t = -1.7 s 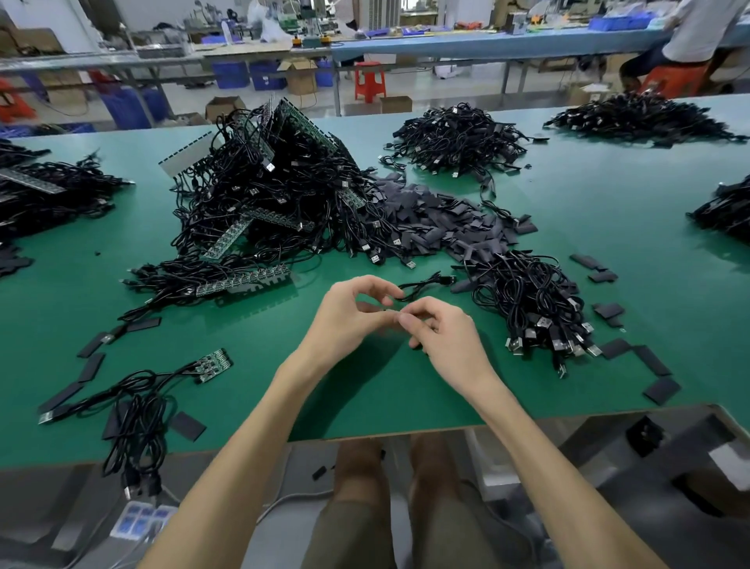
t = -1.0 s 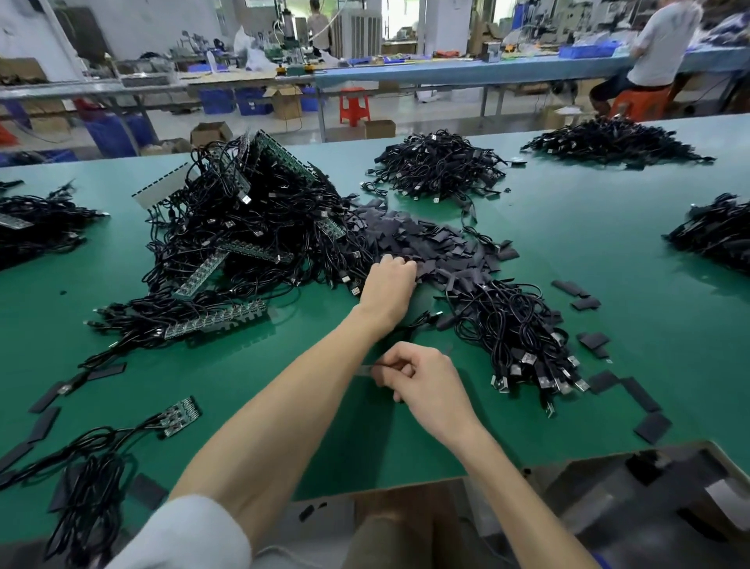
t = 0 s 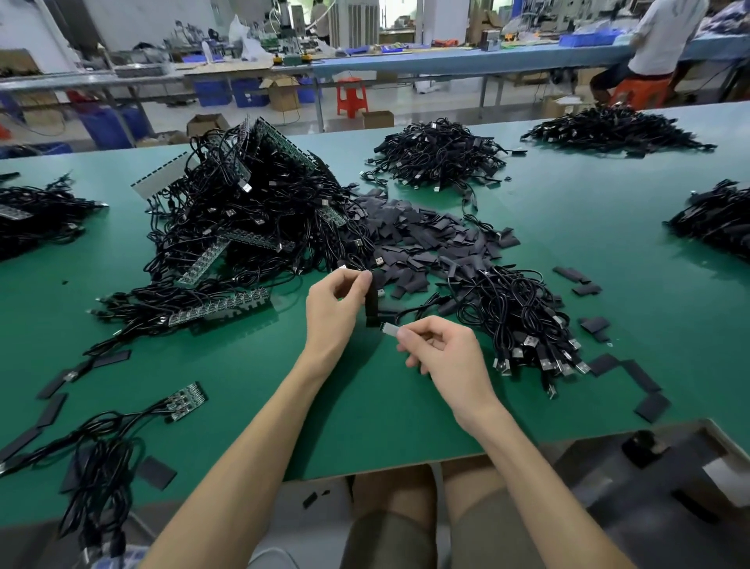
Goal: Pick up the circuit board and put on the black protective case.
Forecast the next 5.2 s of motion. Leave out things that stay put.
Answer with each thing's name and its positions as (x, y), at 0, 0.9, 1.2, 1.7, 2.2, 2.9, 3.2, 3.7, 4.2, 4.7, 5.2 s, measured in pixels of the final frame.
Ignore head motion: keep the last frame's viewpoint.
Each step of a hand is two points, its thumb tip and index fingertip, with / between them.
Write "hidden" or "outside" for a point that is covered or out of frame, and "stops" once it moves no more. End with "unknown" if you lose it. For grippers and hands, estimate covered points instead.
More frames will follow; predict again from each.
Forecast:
black USB cable with small circuit board: (404, 321) (412, 316) (409, 318) (413, 314) (416, 312) (416, 321) (415, 319) (409, 325) (411, 324) (402, 327) (392, 334)
black protective sleeve: (371, 298) (394, 322) (394, 323) (394, 316) (395, 317) (395, 325) (401, 328) (390, 327) (393, 327) (384, 316) (381, 304)
black protective sleeve: (374, 319) (390, 342) (390, 340) (391, 336) (388, 336) (387, 340) hidden hidden hidden hidden hidden
left hand: (368, 274)/(370, 291) (399, 325)/(404, 310) (394, 327)/(403, 315) (390, 317)/(398, 301) (384, 319)/(398, 307) (406, 334)/(408, 323) (385, 336)/(412, 315) (393, 307)/(398, 312) (394, 312)/(401, 309) (391, 310)/(399, 299) (390, 309)/(398, 308)
right hand: (400, 331)/(399, 337) (413, 321)/(409, 310) (413, 322)/(410, 321) (411, 322)/(402, 330) (417, 314)/(420, 323) (409, 325)/(411, 336) (407, 325)/(413, 331) (396, 329)/(406, 346) (401, 336)/(405, 351) (401, 332)/(403, 348) (409, 331)/(397, 341)

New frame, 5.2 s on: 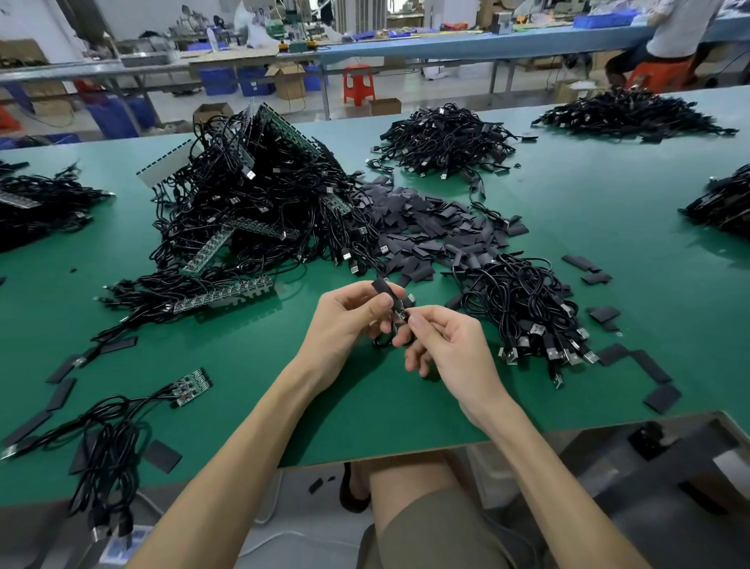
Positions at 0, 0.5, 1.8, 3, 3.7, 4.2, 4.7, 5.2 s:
black USB cable with small circuit board: (396, 321) (393, 330) (387, 329) (389, 334) (394, 336) stops
black protective sleeve: (384, 291) (386, 294) (387, 300) (391, 305) (397, 306) (395, 302) (399, 307) (396, 302)
left hand: (394, 296)/(401, 295) (396, 304)/(403, 302) (387, 282)/(393, 293) (389, 297)/(402, 297) (393, 298)/(406, 297) (401, 304)/(411, 304) (398, 298)/(414, 305) (403, 304)/(408, 301)
right hand: (413, 318)/(401, 329) (406, 322)/(394, 336) (397, 322)/(401, 328) (407, 318)/(403, 329) (410, 328)/(418, 338) (409, 323)/(412, 337) (410, 325)/(411, 340) (413, 312)/(417, 332)

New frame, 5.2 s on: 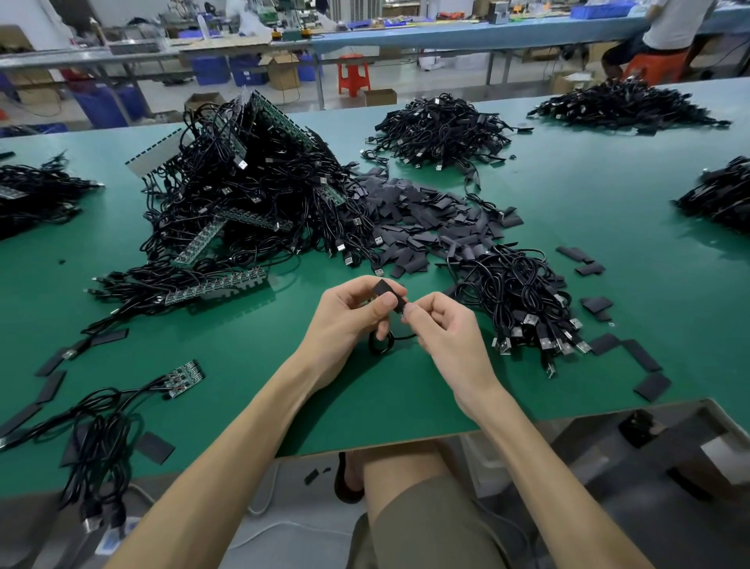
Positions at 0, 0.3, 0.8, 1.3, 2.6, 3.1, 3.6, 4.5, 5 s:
black protective sleeve: (389, 294) (398, 305) (402, 314) (400, 314) (394, 306) (399, 318) (394, 310) stops
left hand: (396, 297)/(401, 294) (406, 309)/(406, 300) (397, 317)/(406, 299) (388, 316)/(402, 303) (376, 307)/(394, 292) (383, 318)/(402, 308) (380, 310)/(396, 299) (378, 297)/(381, 292) (382, 304)/(383, 302)
right hand: (406, 305)/(410, 325) (420, 306)/(423, 320) (413, 312)/(418, 322) (411, 312)/(414, 323) (413, 314)/(419, 319) (411, 323)/(419, 329) (407, 312)/(408, 318) (409, 306)/(414, 315) (403, 313)/(412, 324)

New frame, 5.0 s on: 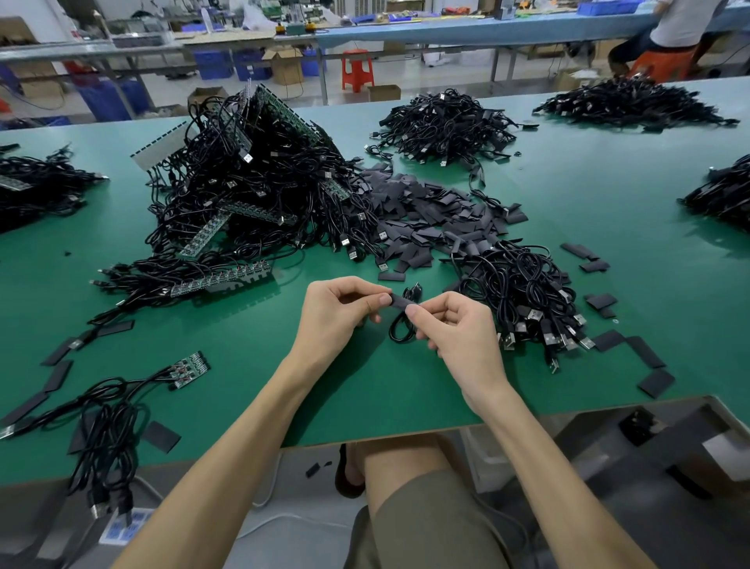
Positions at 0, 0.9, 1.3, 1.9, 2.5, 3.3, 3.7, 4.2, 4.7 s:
black USB cable with small circuit board: (404, 317) (412, 307) (404, 306) (512, 238) hidden hidden hidden hidden hidden
black protective sleeve: (400, 302) (426, 277) (425, 280) (531, 248) hidden hidden hidden hidden hidden
long circuit board panel with attached cables: (220, 278) (220, 278) (220, 278) (220, 278) (220, 278) (220, 278) (231, 290) (239, 288) (295, 291)
pile of sleeved black USB cables: (521, 293) (521, 293) (521, 293) (521, 293) (530, 292) (548, 292) stops
left hand: (387, 298)/(388, 296) (400, 297)/(406, 289) (402, 296)/(408, 291) (512, 244)/(496, 259) (493, 278)/(474, 275) (303, 276)/(308, 249) (268, 284)/(261, 276) (272, 266)/(258, 283) (326, 286)/(308, 288)
right hand: (408, 306)/(417, 318) (425, 293)/(423, 300) (450, 278)/(441, 285) (423, 322)/(421, 311) (432, 321)/(431, 300) (435, 308)/(432, 295) (433, 308)/(430, 297) (432, 309)/(428, 297) (413, 313)/(412, 294)

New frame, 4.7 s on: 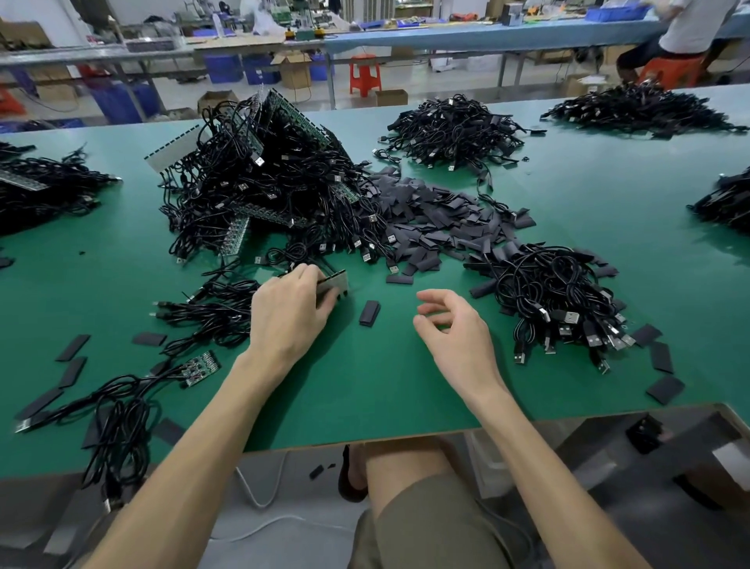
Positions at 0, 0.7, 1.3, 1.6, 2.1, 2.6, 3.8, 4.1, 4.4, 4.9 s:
long circuit board panel with attached cables: (305, 293) (354, 318) (382, 294) (387, 292) (371, 269) (369, 288) (399, 270) (401, 281) (399, 280) (390, 280)
left hand: (334, 288)/(316, 290) (374, 310)/(364, 315) (335, 311)/(312, 269) (340, 299)/(339, 284) (329, 237)/(344, 227) (338, 264)/(345, 272) (368, 277)/(378, 290) (379, 284)/(388, 290) (280, 263)/(283, 255) (297, 263)/(302, 268)
right hand: (419, 317)/(418, 298) (394, 327)/(397, 285) (430, 300)/(422, 299) (435, 298)/(426, 308) (385, 326)/(404, 306) (378, 337)/(386, 311) (410, 302)/(421, 280) (402, 312)/(422, 287) (418, 303)/(420, 295) (422, 304)/(412, 291)

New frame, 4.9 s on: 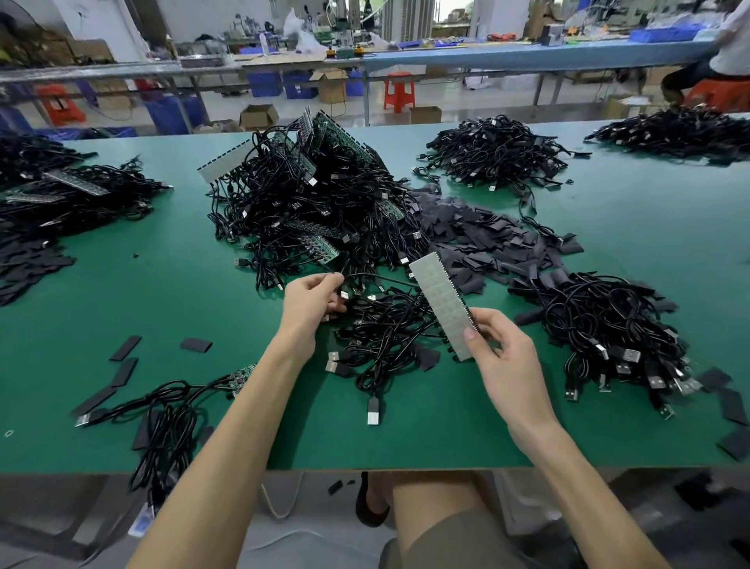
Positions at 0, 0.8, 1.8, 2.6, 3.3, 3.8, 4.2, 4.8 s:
long circuit board panel with attached cables: (445, 305) (443, 308) (443, 308) (449, 310) (448, 310) (434, 317) (439, 316) (446, 312)
left hand: (340, 278)/(344, 283) (328, 283)/(333, 280) (326, 287)/(328, 298) (333, 287)/(339, 273) (354, 289)/(341, 275) (336, 286)/(324, 256) (329, 272)/(344, 276) (323, 269)/(328, 276)

